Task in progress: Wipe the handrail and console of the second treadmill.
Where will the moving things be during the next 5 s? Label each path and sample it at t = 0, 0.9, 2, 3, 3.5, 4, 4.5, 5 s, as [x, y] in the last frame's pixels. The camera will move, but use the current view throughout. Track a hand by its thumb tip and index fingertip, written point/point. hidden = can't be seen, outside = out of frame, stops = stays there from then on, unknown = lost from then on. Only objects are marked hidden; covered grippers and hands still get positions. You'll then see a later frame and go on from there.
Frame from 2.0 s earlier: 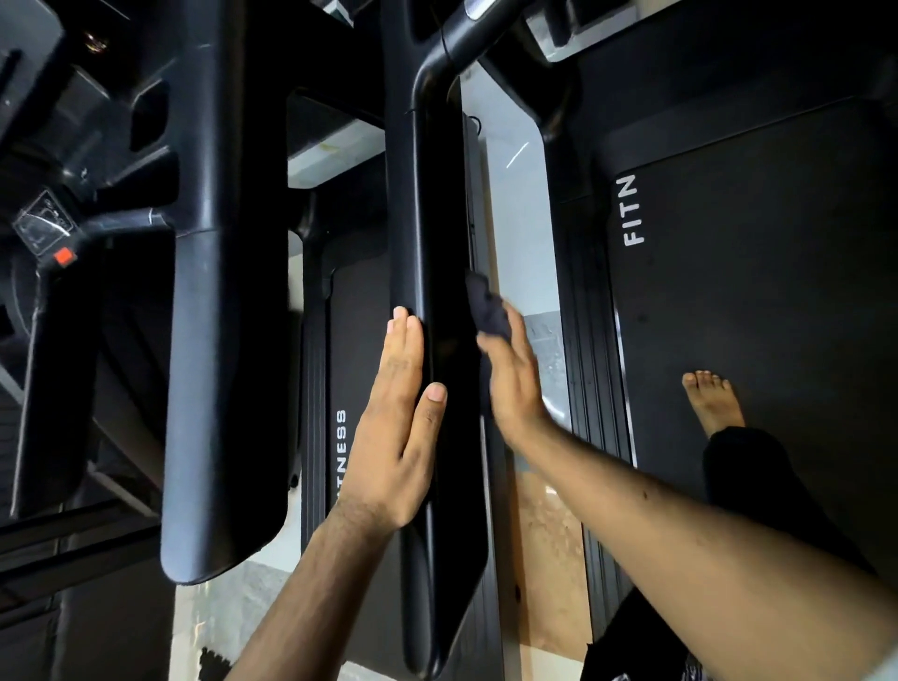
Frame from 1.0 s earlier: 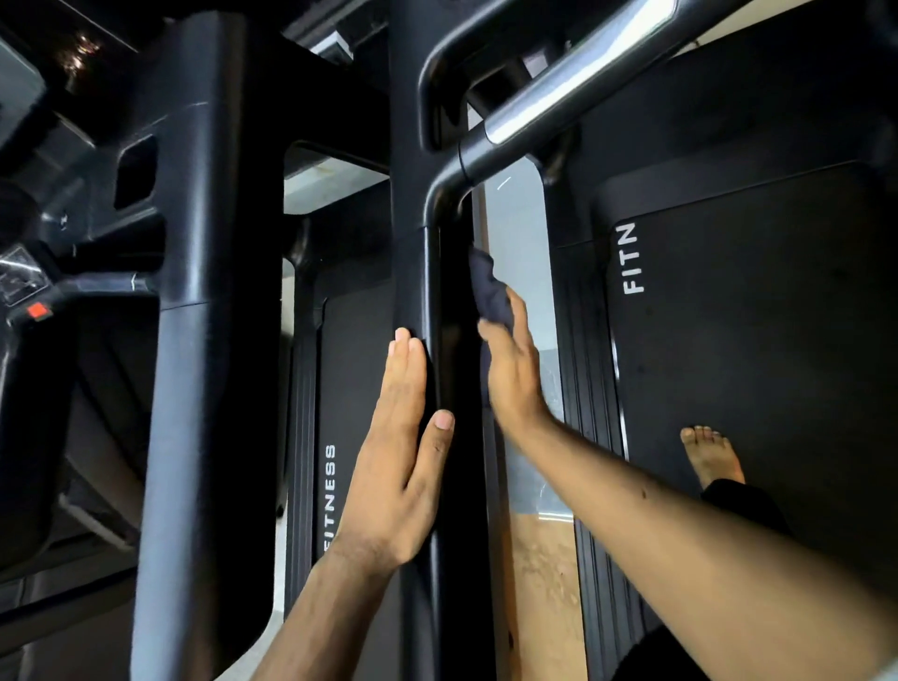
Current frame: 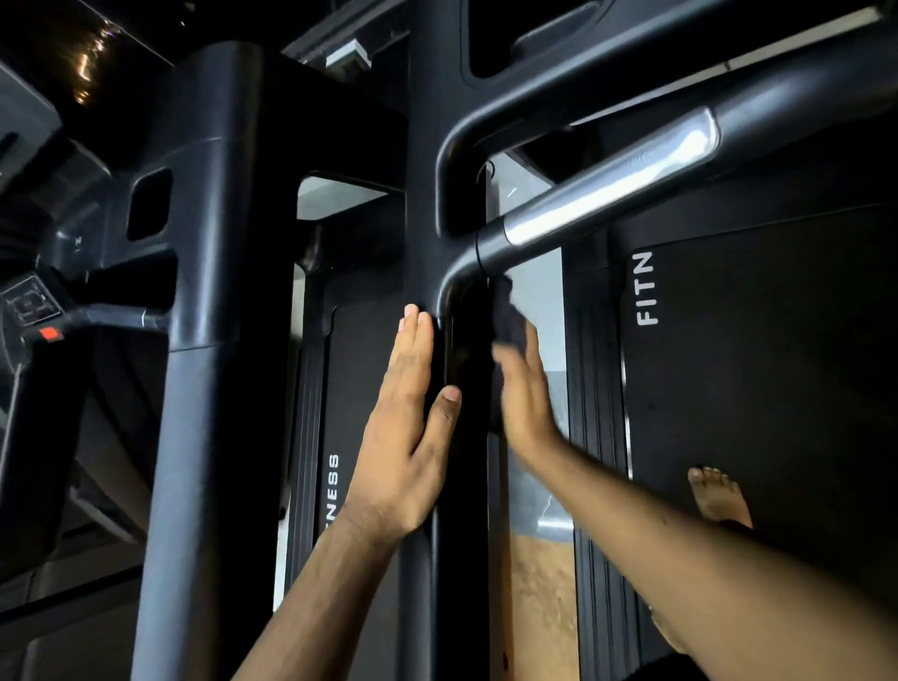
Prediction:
dark blue cleaning cloth: [507, 326] [480, 418] outside outside outside outside outside [388, 616]
left hand: [448, 384]/[422, 312] [415, 490]/[396, 419] outside outside outside outside outside outside
right hand: [482, 354]/[490, 318] [486, 461]/[475, 403] outside outside outside outside outside [378, 624]/[408, 606]

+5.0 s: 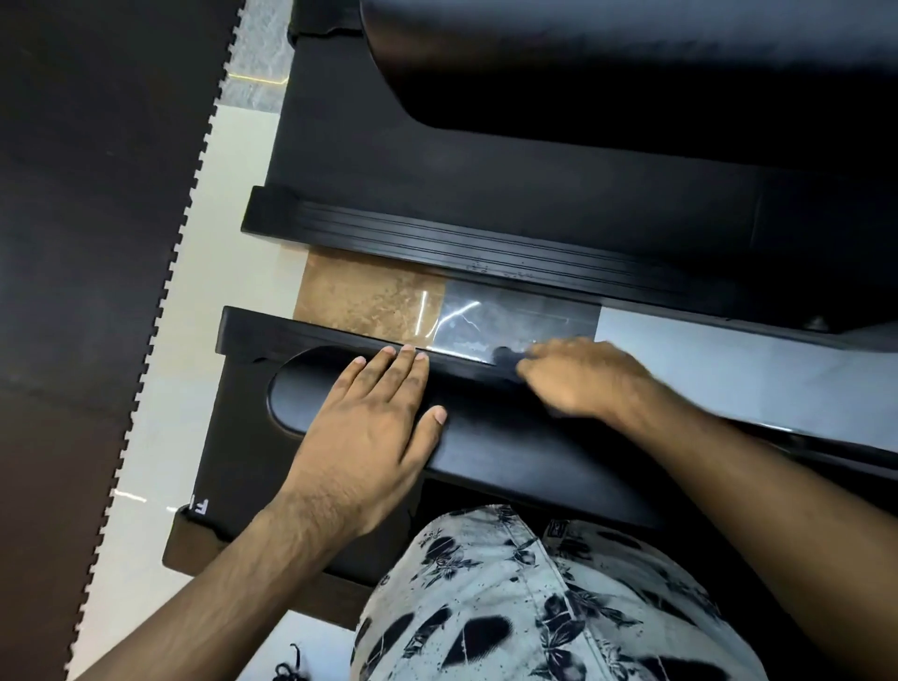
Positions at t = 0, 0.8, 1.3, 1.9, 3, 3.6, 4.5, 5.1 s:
dark blue cleaning cloth: [511, 362] [519, 388] [601, 390] [697, 404] [736, 432] [818, 443] outside outside
left hand: [439, 407]/[422, 350] [476, 422]/[466, 370] [533, 440]/[533, 368] [628, 468]/[621, 386] [773, 498]/[755, 413] [850, 514]/[821, 429] outside outside
right hand: [515, 369]/[509, 371] [558, 391]/[540, 369] [618, 391]/[613, 388] [712, 396]/[700, 398] [767, 435]/[737, 423] [850, 447]/[806, 431] outside outside

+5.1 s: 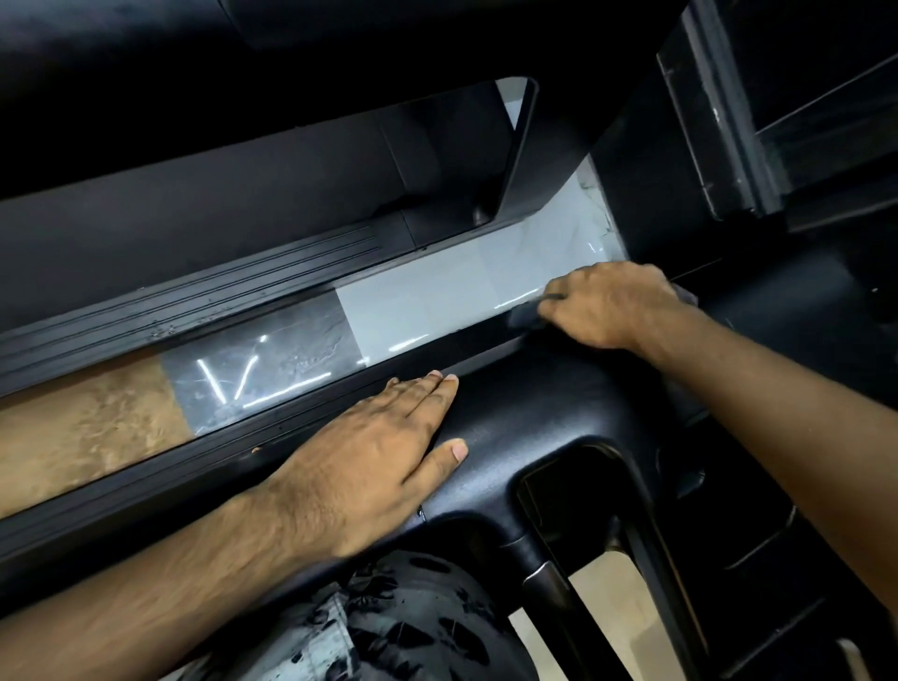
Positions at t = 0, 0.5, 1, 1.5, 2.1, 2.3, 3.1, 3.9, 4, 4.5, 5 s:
dark blue cleaning cloth: [530, 316] [498, 347] [568, 294] [562, 318] [595, 305] [647, 260] [661, 257] [692, 240] [679, 244] [712, 311] outside
left hand: [465, 444]/[460, 359] [505, 417]/[491, 349] [531, 401]/[518, 342] [564, 382]/[545, 329] [606, 366]/[583, 314] [614, 358]/[592, 309] [660, 329]/[647, 280] [709, 307]/[694, 260] [708, 306]/[695, 261] [670, 358]/[683, 312] outside
right hand: [529, 293]/[533, 299] [517, 335]/[502, 331] [584, 279]/[576, 279] [587, 295]/[568, 290] [612, 295]/[591, 287] [640, 268]/[629, 258] [693, 248]/[677, 246] [696, 252]/[689, 243] [694, 256]/[688, 241] [749, 350]/[753, 301] outside

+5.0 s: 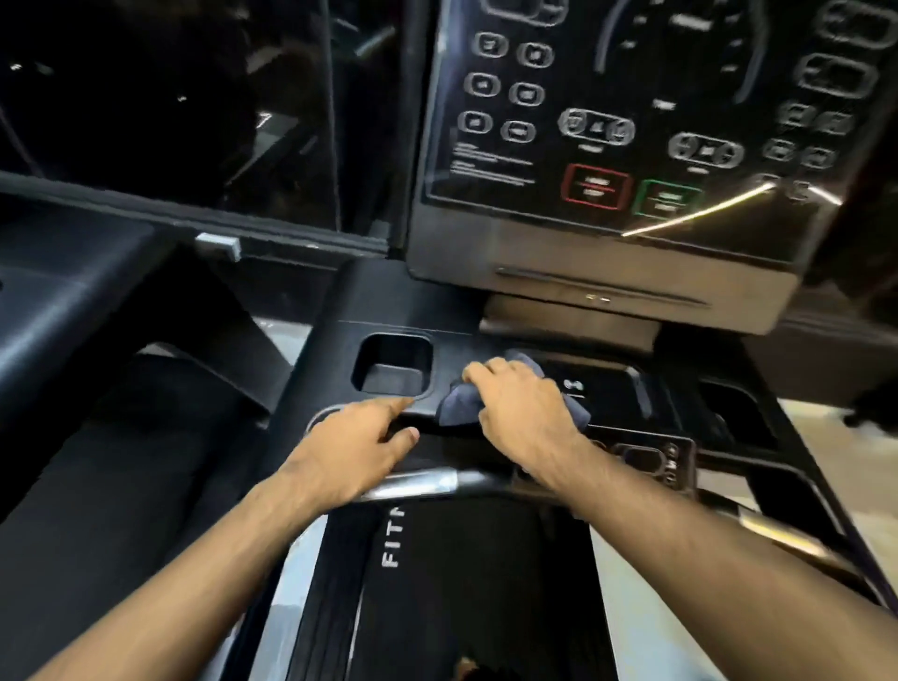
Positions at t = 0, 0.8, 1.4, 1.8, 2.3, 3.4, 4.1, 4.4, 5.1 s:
dark blue cleaning cloth: [470, 400] [775, 493] [762, 498] [771, 502] [752, 498] [792, 529] [759, 483] [707, 480] [738, 505]
left hand: [417, 424]/[416, 387] [713, 495]/[722, 442] [677, 486]/[698, 445] [688, 491]/[701, 444] [691, 494]/[704, 446] [682, 483]/[712, 449] [683, 479]/[713, 444] [681, 480]/[704, 443] [682, 481]/[705, 441]
right hand: [494, 413]/[475, 381] [760, 506]/[779, 460] [747, 483]/[730, 473] [745, 494]/[734, 482] [773, 502]/[760, 492] [769, 515]/[814, 553] [722, 470]/[732, 460] [706, 472]/[705, 492] [755, 499]/[745, 503]

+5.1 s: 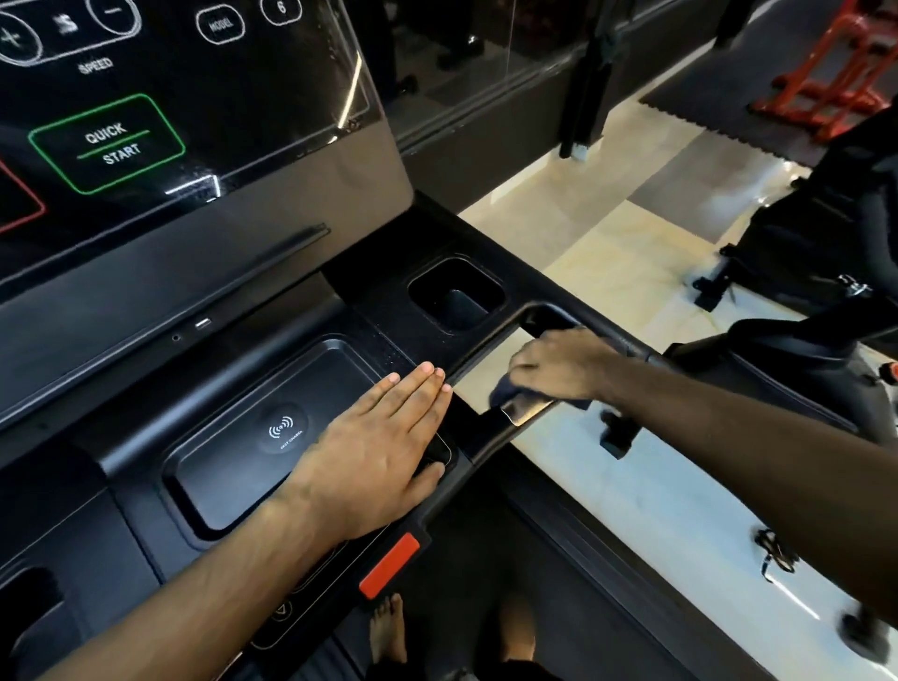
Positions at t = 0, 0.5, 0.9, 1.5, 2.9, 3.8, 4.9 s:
dark blue cleaning cloth: [511, 389] [549, 420] [528, 439] [517, 433] [372, 304] [438, 326] [514, 264]
left hand: [439, 459]/[434, 386] [435, 460]/[436, 390] [428, 469]/[443, 397] [431, 468]/[443, 386] [333, 364]/[312, 322] [359, 363]/[344, 320] [399, 336]/[386, 291]
right hand: [516, 376]/[515, 378] [567, 402]/[553, 396] [543, 406]/[512, 403] [485, 440]/[519, 412] [369, 329]/[362, 285] [427, 344]/[440, 298] [492, 259]/[515, 242]

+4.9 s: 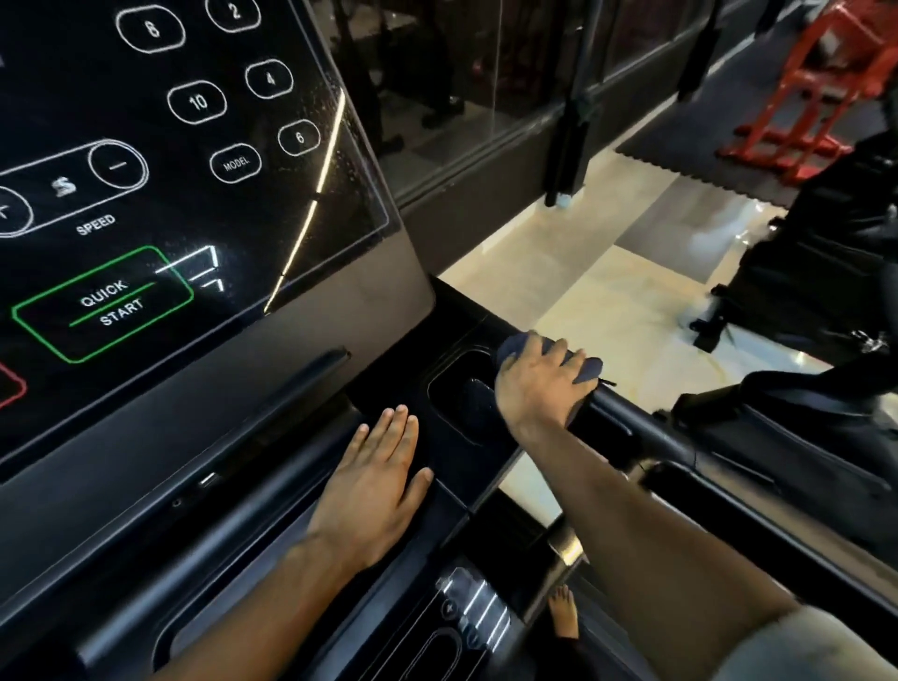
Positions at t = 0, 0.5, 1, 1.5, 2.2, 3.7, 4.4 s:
dark blue cleaning cloth: [540, 358] [500, 351] [463, 310] [429, 355] [386, 300] [472, 325] [553, 341]
left hand: [431, 466]/[410, 405] [454, 434]/[425, 389] [453, 421]/[419, 381] [453, 408]/[413, 379] [451, 398]/[423, 364] [494, 366]/[464, 337] [502, 376]/[479, 340]
right hand: [518, 355]/[539, 334] [496, 354]/[502, 325] [473, 311]/[464, 291] [441, 349]/[409, 338] [386, 323]/[361, 306] [487, 325]/[480, 307] [558, 350]/[560, 350]

